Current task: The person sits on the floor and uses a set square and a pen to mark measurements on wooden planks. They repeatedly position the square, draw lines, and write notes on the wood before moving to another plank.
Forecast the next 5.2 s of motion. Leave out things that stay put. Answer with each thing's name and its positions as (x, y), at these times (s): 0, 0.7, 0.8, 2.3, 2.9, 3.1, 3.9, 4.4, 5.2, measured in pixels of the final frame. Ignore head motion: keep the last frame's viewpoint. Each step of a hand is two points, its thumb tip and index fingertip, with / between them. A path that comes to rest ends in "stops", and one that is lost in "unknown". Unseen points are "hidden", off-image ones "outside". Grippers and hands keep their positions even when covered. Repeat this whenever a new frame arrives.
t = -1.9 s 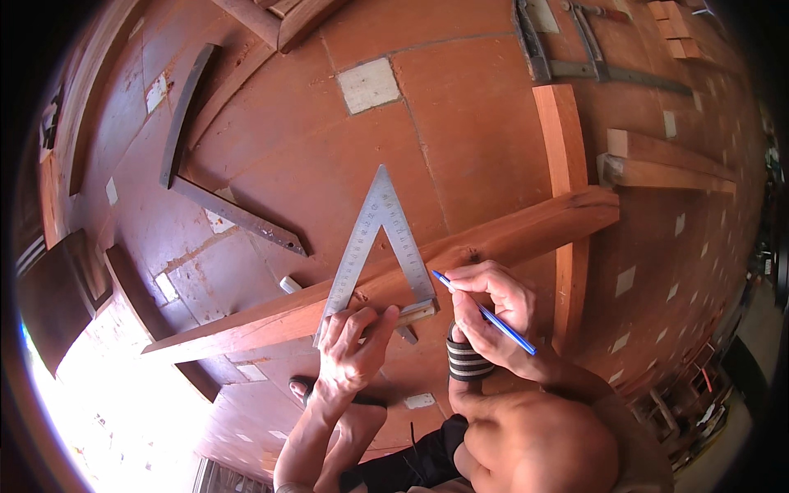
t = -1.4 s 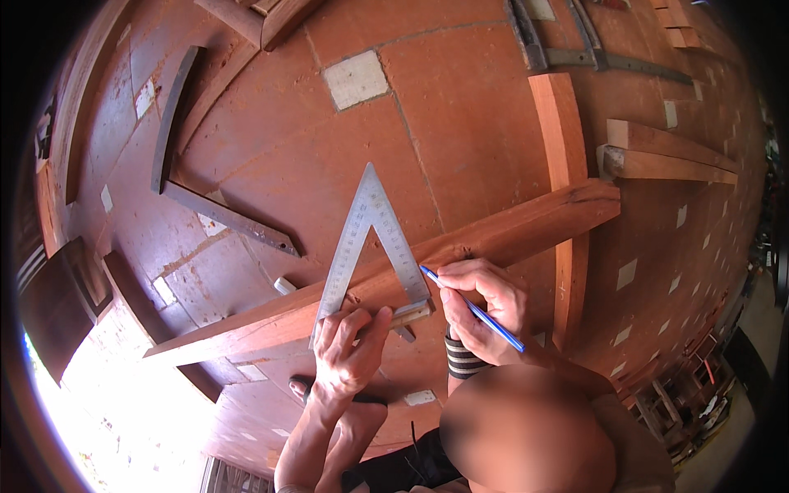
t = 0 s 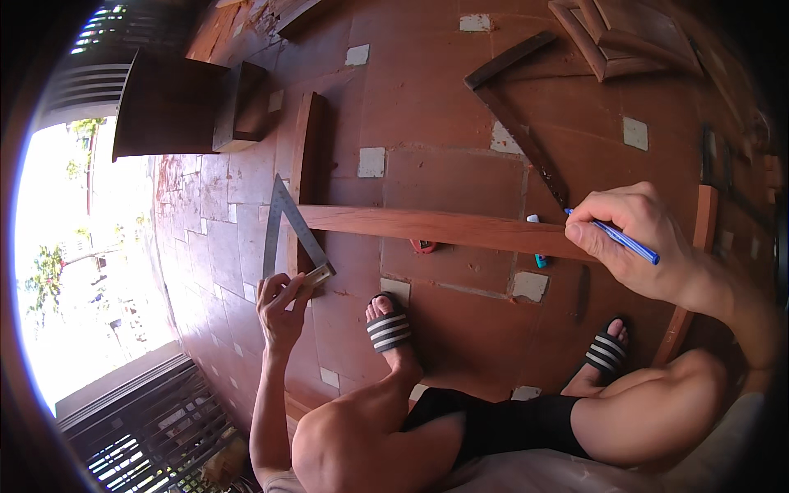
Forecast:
metal triangular set square: (300, 227) (357, 209) (358, 209) (371, 203) (358, 203) (359, 203) (348, 196) (436, 189) (488, 190)
blue ballpoint pen: (613, 234) (388, 253) (386, 252) (364, 264) (356, 241) (355, 239) (360, 268) (640, 279) (580, 363)
left hand: (306, 292)/(301, 275) (319, 253)/(328, 243) (320, 253)/(329, 242) (327, 248)/(335, 235) (317, 247)/(325, 234) (318, 246)/(325, 234) (322, 238)/(324, 226) (402, 247)/(409, 233) (446, 244)/(457, 228)
right hand: (569, 229)/(579, 229) (382, 239)/(384, 236) (379, 239)/(382, 236) (361, 251)/(362, 244) (350, 230)/(352, 222) (349, 229)/(350, 221) (353, 256)/(357, 256) (615, 260)/(618, 254) (579, 343)/(580, 333)

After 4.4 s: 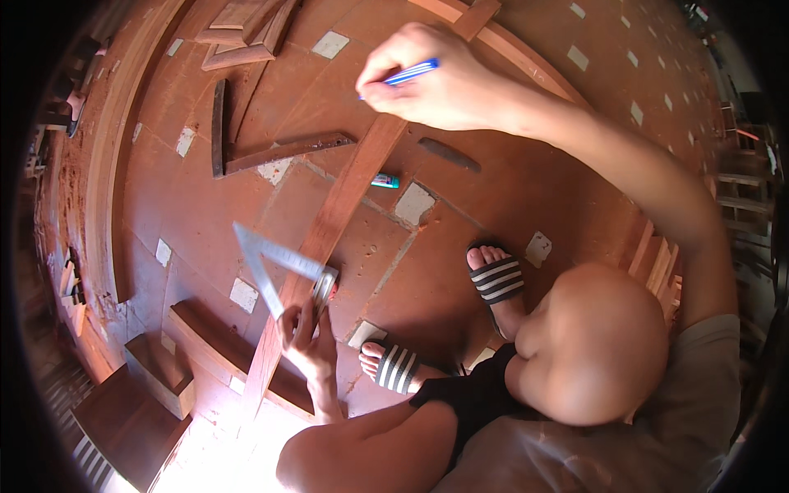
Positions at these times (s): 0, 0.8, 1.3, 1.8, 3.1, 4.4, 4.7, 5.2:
metal triangular set square: (282, 255) (303, 208) (223, 269) (278, 256) (279, 209) stops
blue ballpoint pen: (401, 78) (510, 178) (369, 134) (349, 106) (425, 192) (364, 187) (328, 191) (325, 205)
long reddish wooden plank: (359, 173) (359, 173) (351, 177) (326, 174) (330, 165) stops
left hand: (322, 312)/(308, 299) (336, 270)/(323, 253) (245, 332)/(233, 319) (214, 267)/(218, 254) (311, 272)/(301, 251) stops
right hand: (364, 101)/(368, 96) (485, 172)/(477, 167) (373, 157)/(355, 135) (336, 126)/(336, 113) (392, 192)/(390, 195) (336, 177)/(333, 189) (305, 196)/(308, 197) (306, 210)/(306, 204)

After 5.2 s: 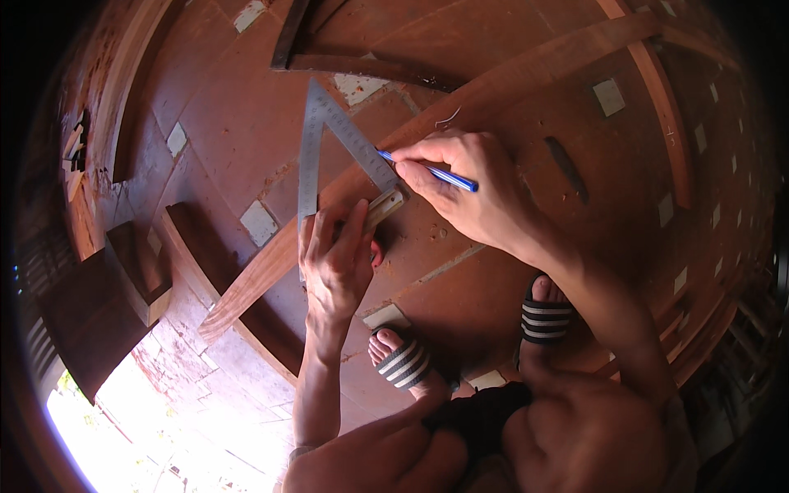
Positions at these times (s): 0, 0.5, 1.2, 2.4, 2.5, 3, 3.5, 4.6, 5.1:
metal triangular set square: (354, 141) (349, 141) (384, 113) (384, 113) (383, 113) (383, 114) (324, 147) (393, 148) (401, 141)
blue ballpoint pen: (428, 170) (481, 241) (520, 234) (458, 127) (465, 137) (454, 122) (556, 74) (524, 99) (551, 117)
long reddish wooden plank: (434, 123) (434, 123) (434, 123) (434, 123) (434, 123) (434, 123) (434, 123) (467, 141) (460, 142)
left hand: (360, 232)/(362, 203) (356, 234)/(355, 207) (385, 208)/(391, 177) (386, 212)/(392, 179) (387, 212)/(392, 179) (387, 210)/(392, 178) (340, 233)/(332, 208) (407, 240)/(408, 218) (407, 232)/(411, 207)
right hand: (400, 167)/(400, 156) (456, 241)/(456, 234) (498, 233)/(491, 223) (428, 125)/(424, 117) (438, 136)/(437, 126) (425, 124)/(425, 118) (508, 62)/(503, 51) (500, 148)/(504, 98) (515, 140)/(521, 97)

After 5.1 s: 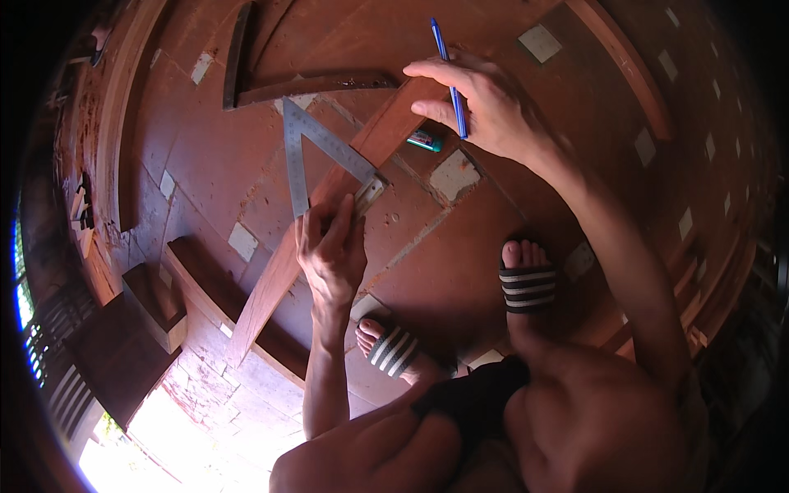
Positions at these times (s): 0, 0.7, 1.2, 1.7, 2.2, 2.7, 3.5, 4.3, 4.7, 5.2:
metal triangular set square: (329, 143) (330, 143) (328, 141) (302, 182) (304, 175) (304, 175) (304, 175) (223, 173) stops
blue ballpoint pen: (449, 78) (403, 128) (401, 156) (454, 169) (453, 171) (374, 167) (390, 185) (463, 201) (466, 186) (492, 160)
left hand: (356, 222)/(349, 198) (357, 222)/(350, 196) (359, 222)/(351, 195) (337, 250)/(327, 229) (337, 247)/(329, 225) (339, 249)/(331, 223) (338, 246)/(332, 222) (243, 209)/(234, 197) (204, 300)/(195, 295) (257, 356)/(224, 348)
right hand: (417, 111)/(414, 70) (374, 136)/(374, 129) (377, 163)/(379, 156) (421, 178)/(426, 171) (423, 180)/(425, 171) (346, 176)/(344, 167) (364, 203)/(370, 196) (430, 206)/(434, 207) (439, 168)/(428, 176) (451, 153)/(448, 149)

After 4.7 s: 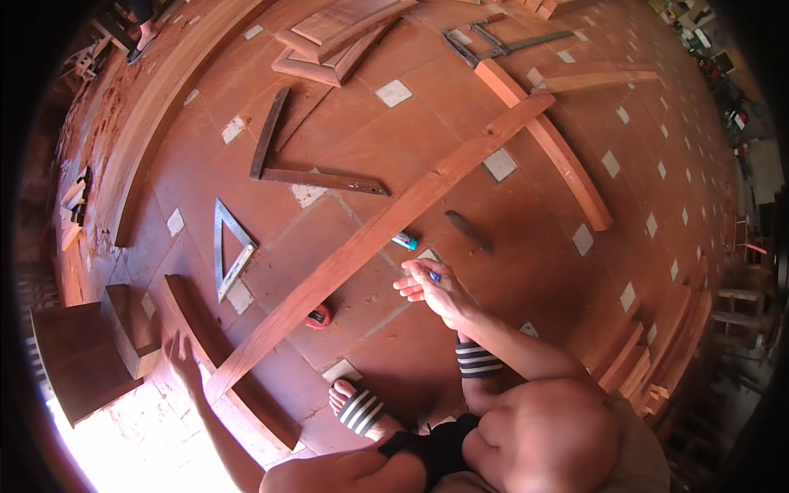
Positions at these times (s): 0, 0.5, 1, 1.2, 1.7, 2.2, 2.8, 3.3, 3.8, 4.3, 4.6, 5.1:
blue ballpoint pen: (433, 276) (458, 253) (392, 244) (415, 226) (561, 199) (594, 344) outside outside outside (485, 302) (355, 257) (344, 371)
long reddish wooden plank: (385, 227) (385, 227) (388, 233) (401, 226) (504, 211) (558, 353) (510, 419) (531, 457) (554, 428) stops
left hand: (185, 339)/(177, 331) (224, 406)/(193, 389) (214, 356)/(200, 349) (232, 329)/(219, 316) (295, 295)/(296, 286) (512, 358)/(502, 340) (550, 389)/(533, 367) (521, 419)/(519, 411) (553, 435)/(553, 427) (491, 300)/(496, 303) (346, 254)/(349, 260) outside
right hand: (414, 261)/(404, 267) (424, 250)/(421, 247) (372, 231)/(375, 238) (397, 214)/(396, 218) (565, 186)/(555, 193) (582, 323)/(582, 335) outside outside outside (541, 370)/(547, 363) (493, 330)/(499, 319) (580, 399)/(579, 394)

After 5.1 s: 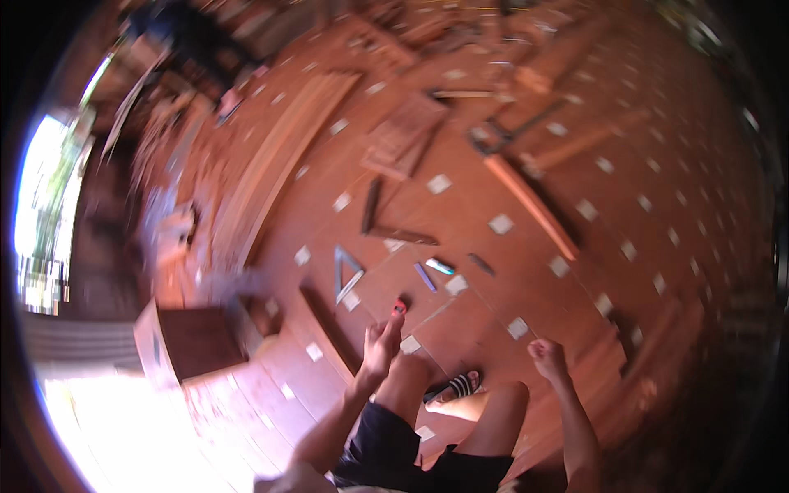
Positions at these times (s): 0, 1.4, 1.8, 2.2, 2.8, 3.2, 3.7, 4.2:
left hand: (401, 315)/(393, 337) (736, 304)/(729, 301) unknown
right hand: (529, 348)/(531, 347) (548, 436)/(541, 436) (767, 334)/(762, 336) unknown

